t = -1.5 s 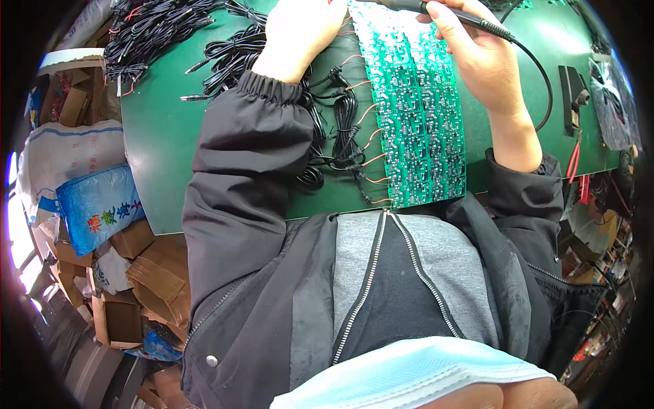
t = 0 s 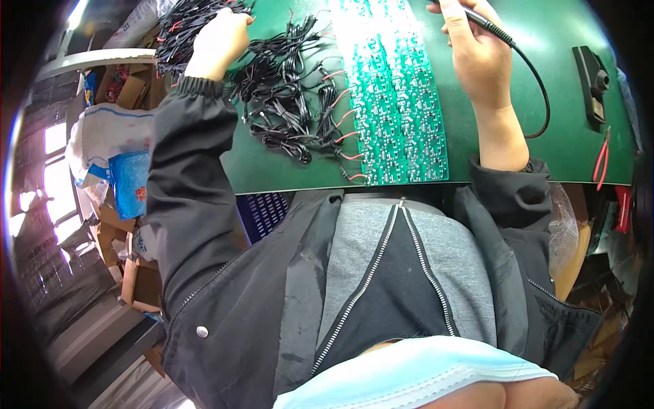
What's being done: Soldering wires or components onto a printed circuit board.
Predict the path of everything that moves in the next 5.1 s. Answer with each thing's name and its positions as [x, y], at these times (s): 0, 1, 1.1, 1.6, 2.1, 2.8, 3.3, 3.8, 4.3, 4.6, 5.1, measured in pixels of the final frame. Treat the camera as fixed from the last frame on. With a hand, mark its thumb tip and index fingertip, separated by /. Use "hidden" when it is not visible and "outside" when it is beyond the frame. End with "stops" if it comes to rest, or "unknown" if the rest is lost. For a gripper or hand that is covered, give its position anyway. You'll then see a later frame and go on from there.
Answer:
black soldering iron: [466, 12] [459, 8] [460, 9] [481, 54] [443, 151] [445, 146] [444, 153] [490, 189] [482, 218] [478, 217] [469, 224]
bundled black cable with red lead: [233, 20] [265, 46] [250, 52] [297, 109] [298, 155] [288, 153] [287, 152] [295, 159] stops
left hand: [245, 25]/[250, 19] [287, 15]/[282, 15] [270, 14]/[270, 17] [382, 115]/[373, 109] [398, 153]/[394, 142] [386, 155]/[394, 143] [395, 157]/[397, 143] [407, 172]/[411, 162] [408, 165]/[404, 160] stops
right hand: [445, 3]/[439, 2] outside outside [433, 26]/[425, 16] [415, 149]/[417, 127] [415, 157]/[418, 124] [415, 156]/[417, 128] [475, 197]/[479, 175] [496, 229]/[496, 210] [488, 224]/[487, 207] [481, 236]/[469, 221]

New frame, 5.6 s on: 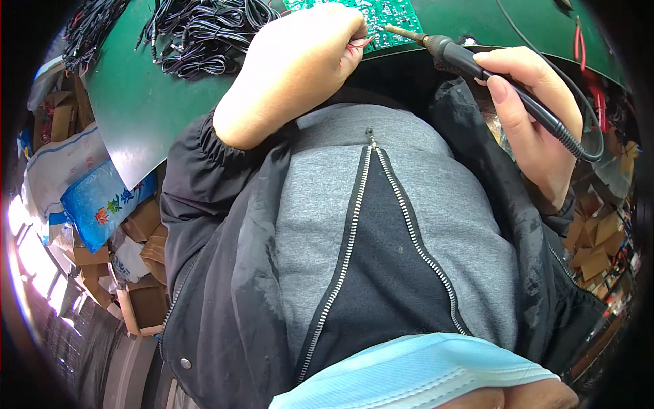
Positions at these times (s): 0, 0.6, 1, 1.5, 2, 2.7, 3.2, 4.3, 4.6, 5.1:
black soldering iron: [482, 72] [490, 80] [482, 88] [494, 80] [505, 72] [475, 15] [456, 1] [420, 10] [423, 12] [490, 42]
bundled black cable with red lead: hidden hidden hidden hidden hidden [213, 9] [245, 25] [219, 29] [215, 32] [210, 36]
left hand: [362, 42]/[355, 38] [360, 48]/[354, 41] [364, 49]/[357, 44] [368, 50]/[361, 47] [371, 47]/[366, 43] outside outside [349, 30]/[356, 15] [361, 21]/[356, 12] [358, 19]/[345, 18]
right hand: [496, 81]/[484, 59] [509, 92]/[495, 68] [502, 98]/[487, 76] [514, 94]/[499, 67] [529, 85]/[514, 57] [450, 12]/outside outside [382, 20]/outside [396, 15]/outside [516, 54]/[500, 28]

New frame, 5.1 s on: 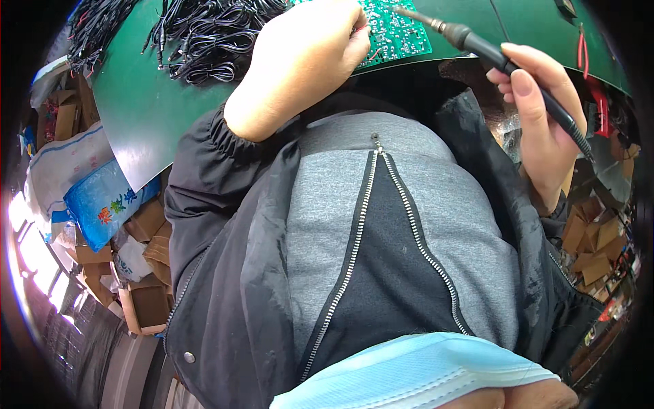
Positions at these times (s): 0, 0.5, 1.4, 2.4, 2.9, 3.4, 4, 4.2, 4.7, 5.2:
black soldering iron: [498, 59] [469, 74] [486, 55] [483, 61] [466, 57] [462, 56] [499, 35] [503, 37] [499, 39] [480, 40]
bundled black cable with red lead: hidden hidden hidden hidden hidden hidden [206, 22] [207, 20] [202, 18] [216, 29]
left hand: [368, 32]/[354, 30] [362, 31]/[344, 31] [364, 30]/[347, 30] [354, 25]/[344, 23] [359, 30]/[349, 27] unknown
right hand: [522, 72]/[507, 45] [481, 82]/[476, 63] [504, 70]/[496, 43] [498, 65]/[490, 46] [479, 62]/[471, 45] [471, 64]/[461, 46] [515, 44]/[505, 22] [522, 50]/[510, 26] [517, 48]/[508, 29] [495, 45]/[484, 26]

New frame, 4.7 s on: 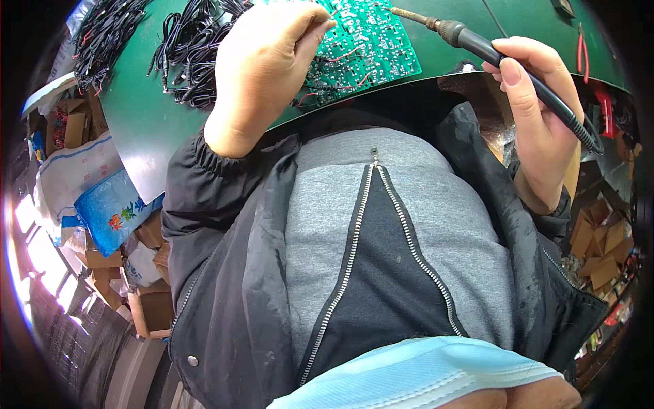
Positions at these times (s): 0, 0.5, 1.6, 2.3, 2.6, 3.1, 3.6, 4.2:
black soldering iron: [493, 54] [474, 57] [470, 69] [467, 61] [466, 58] [457, 55] [483, 44] [485, 37]
bundled black cable with red lead: [205, 45] [221, 54] [228, 56] [219, 50] [218, 52] [218, 53] [219, 46] hidden
left hand: [325, 26]/[321, 18] [347, 31]/[342, 26] [355, 39]/[349, 34] [345, 31]/[343, 25] [351, 33]/[346, 29] [350, 30]/[338, 34] [348, 27]/[341, 28] [323, 20]/[310, 22]
right hand: [511, 63]/[501, 43] [489, 61]/[478, 41] [471, 77]/[463, 55] unknown

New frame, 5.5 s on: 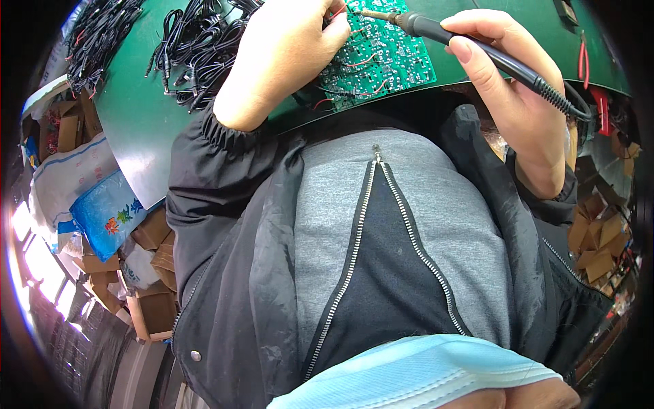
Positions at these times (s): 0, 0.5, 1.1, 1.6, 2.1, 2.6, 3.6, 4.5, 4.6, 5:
black soldering iron: [463, 43] [486, 32] [491, 32] [482, 32] [473, 42] [476, 50] [470, 26] [474, 33] [471, 31] [476, 35]
bundled black cable with red lead: [220, 37] [217, 38] [214, 33] [214, 34] [217, 38] [218, 43] hidden [259, 22] stops
bundled black cable with red lead: hidden hidden hidden hidden hidden hidden hidden [114, 22] [95, 32] [81, 62]
left hand: [345, 16]/[336, 13] [345, 15]/[334, 13] [354, 31]/[349, 28] [349, 1]/outside [353, 10]/[340, 9] [361, 16]/[348, 14] [323, 7]/outside [149, 8]/outside [128, 15]/[129, 4] [108, 24]/[114, 2]
right hand: [457, 40]/[455, 22] [493, 40]/[486, 17] [491, 36]/[493, 21] [479, 35]/[481, 21] [475, 48]/[465, 26] [468, 53]/[468, 35] [471, 45]/[473, 29] [470, 39]/[471, 25] stops

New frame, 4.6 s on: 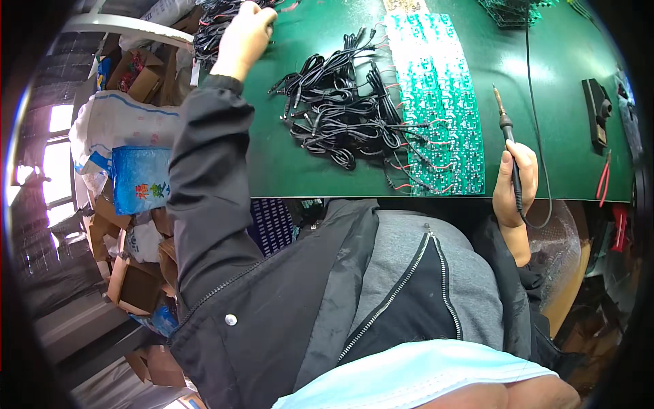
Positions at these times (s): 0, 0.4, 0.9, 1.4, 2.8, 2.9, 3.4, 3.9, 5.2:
bundled black cable with red lead: [248, 20] [264, 38] [287, 73] stops
bundled black cable with red lead: hidden hidden hidden [265, 24] [273, 39] [281, 44] [274, 54] [266, 67] [223, 93]
left hand: [269, 25]/[274, 16] [271, 26]/[285, 12] [290, 55]/[277, 46] [299, 25]/[298, 22] outside/[307, 10] [317, 3]/[312, 7] outside [236, 15]/[252, 17] [223, 55]/[224, 42]

